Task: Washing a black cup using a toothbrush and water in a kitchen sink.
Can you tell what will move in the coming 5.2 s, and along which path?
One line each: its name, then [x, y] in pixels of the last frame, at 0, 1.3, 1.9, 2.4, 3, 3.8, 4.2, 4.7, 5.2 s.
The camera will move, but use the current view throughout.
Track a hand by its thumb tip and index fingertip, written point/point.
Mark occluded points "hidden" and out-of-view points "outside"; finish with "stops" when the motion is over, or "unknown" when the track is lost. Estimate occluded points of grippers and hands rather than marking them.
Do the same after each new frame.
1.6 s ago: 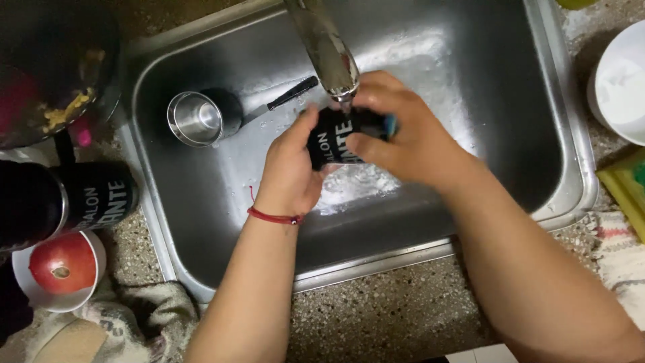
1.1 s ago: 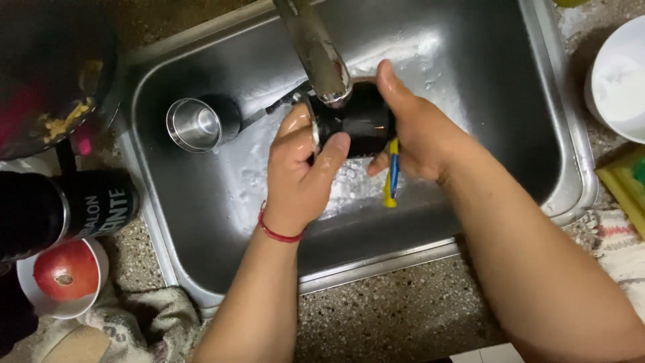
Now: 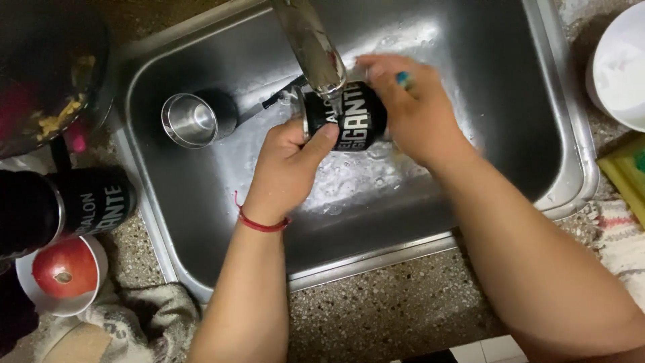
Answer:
black cup with white lettering: [343, 117] [337, 113] [345, 118] [354, 126] [354, 125] [300, 98] [304, 80] [303, 83] [309, 86]
blue and yellow toothbrush: [401, 96] [484, 184] outside outside outside [394, 124] [351, 111] [356, 107] [340, 128]
left hand: [331, 128]/[307, 155] [295, 94]/[309, 107] [340, 111]/[343, 111] [345, 121]/[356, 134] [341, 114]/[357, 112] [258, 93]/[300, 82] [264, 91]/[288, 82] [251, 96]/[274, 80] [290, 112]/[301, 95]
right hand: [373, 68]/[356, 69] [459, 210]/[433, 180] outside outside outside [399, 138]/[392, 117] [350, 116]/[348, 107] [352, 119]/[353, 114] [337, 131]/[339, 135]

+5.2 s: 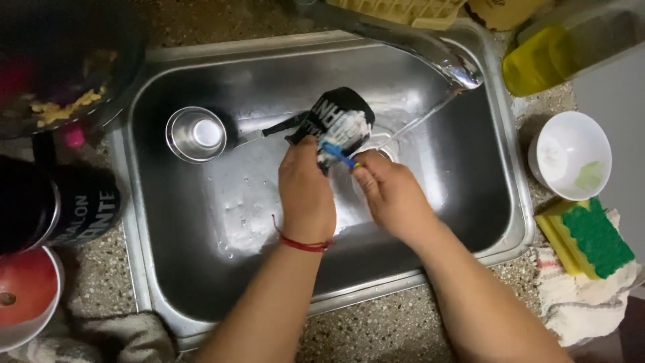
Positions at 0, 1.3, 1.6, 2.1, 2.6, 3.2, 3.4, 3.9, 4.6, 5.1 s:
black cup with white lettering: [335, 125] [332, 126] [328, 118] [334, 121] [331, 122] [330, 123] [324, 129] [329, 128] [333, 132] [355, 172]
blue and yellow toothbrush: [356, 165] [377, 146] [361, 160] [375, 150] [376, 147] [380, 141] [373, 151] [375, 141] [384, 155] [382, 164]
left hand: [316, 144]/[322, 131] [334, 157]/[307, 135] [318, 156]/[326, 137] [348, 156]/[340, 139] [347, 154]/[337, 141] [355, 154]/[339, 156] [362, 155]/[337, 160] [357, 151]/[338, 166] [347, 158]/[343, 162] [355, 141]/[324, 182]
right hand: [354, 168]/[353, 172] [376, 151]/[371, 148] [361, 165]/[357, 166] [376, 154]/[373, 157] [381, 153]/[375, 154] [385, 147]/[376, 154] [376, 155]/[373, 164] [379, 146]/[375, 158] [387, 156]/[379, 171] [384, 163]/[380, 180]

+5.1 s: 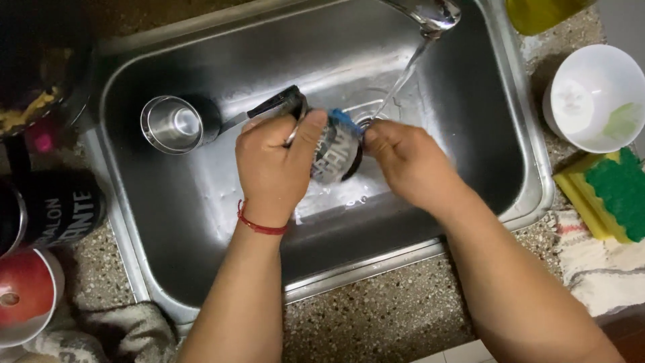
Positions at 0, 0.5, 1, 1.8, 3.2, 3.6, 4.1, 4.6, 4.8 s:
black cup with white lettering: [328, 144] [311, 196] [311, 198] [309, 191] [307, 202] [309, 196] [313, 116] [318, 95] [302, 87]
blue and yellow toothbrush: [364, 132] [364, 182] [352, 185] [344, 178] [340, 180] [341, 180] [364, 120] [359, 113] [356, 112]
left hand: [322, 109]/[296, 158] [319, 136]/[309, 162] [320, 139]/[308, 160] [327, 124]/[304, 166] [343, 150]/[313, 179] [339, 145]/[306, 179] [288, 113]/[300, 103] [320, 151]/[314, 128] [321, 137]/[318, 111]
right hand: [366, 130]/[364, 150] [356, 182]/[389, 202] [341, 185]/[352, 191] [338, 182]/[356, 192] [332, 190]/[351, 194] [337, 190]/[356, 192] [369, 123]/[362, 132] [360, 118]/[356, 124] [356, 117]/[350, 129]

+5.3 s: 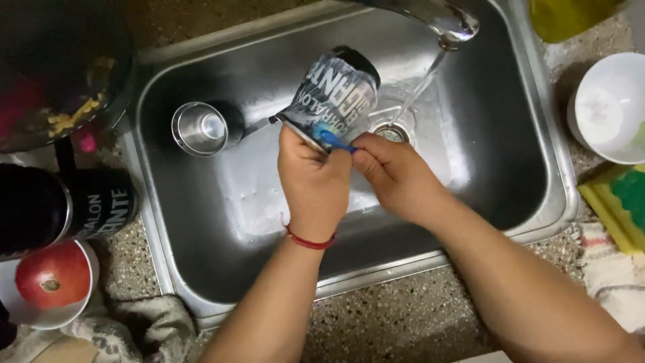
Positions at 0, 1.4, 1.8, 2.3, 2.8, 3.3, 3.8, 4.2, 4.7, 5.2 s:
blue and yellow toothbrush: [354, 150] [357, 150] [370, 136] [372, 142] [380, 121] [361, 144] [386, 113] [374, 120] [376, 123] [373, 151]
left hand: [331, 159]/[324, 121] [329, 135]/[331, 144] [321, 134]/[335, 149] [323, 137]/[326, 156] [345, 136]/[331, 145] [334, 147]/[316, 134] [334, 142]/[312, 139] [329, 154]/[325, 138] [340, 138]/[331, 151] [335, 139]/[325, 145]
right hand: [352, 150]/[350, 162] [353, 157]/[356, 163] [372, 149]/[367, 154] [380, 155]/[371, 158] [380, 121]/[375, 137] [364, 143]/[364, 149] [386, 114]/[383, 126] [382, 135]/[375, 135] [379, 137]/[372, 153] [378, 148]/[376, 173]

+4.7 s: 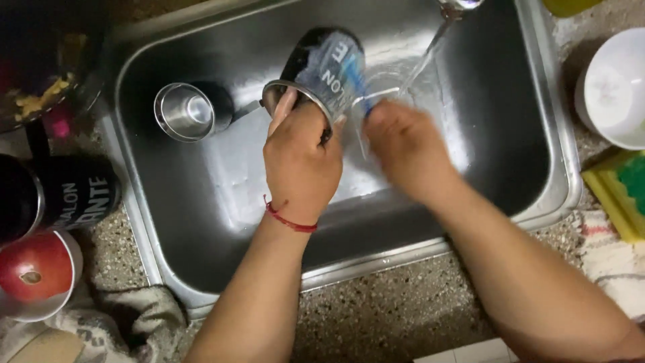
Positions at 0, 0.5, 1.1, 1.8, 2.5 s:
black cup with white lettering: [319, 79] [320, 87] [355, 139] [345, 130] [361, 121]
blue and yellow toothbrush: [368, 106] [364, 135] [465, 40] [398, 117] [395, 132]
chrome faucet spout: [459, 3] [459, 3] [365, 50] [336, 43] [336, 43]
left hand: [328, 122]/[318, 136] [324, 123]/[313, 130] [341, 119]/[344, 116] [310, 95]/[312, 69] [384, 140]/[329, 56]
right hand: [370, 121]/[364, 138] [370, 132]/[367, 160] [432, 69]/[435, 123] [380, 101]/[354, 101] [402, 82]/[354, 97]

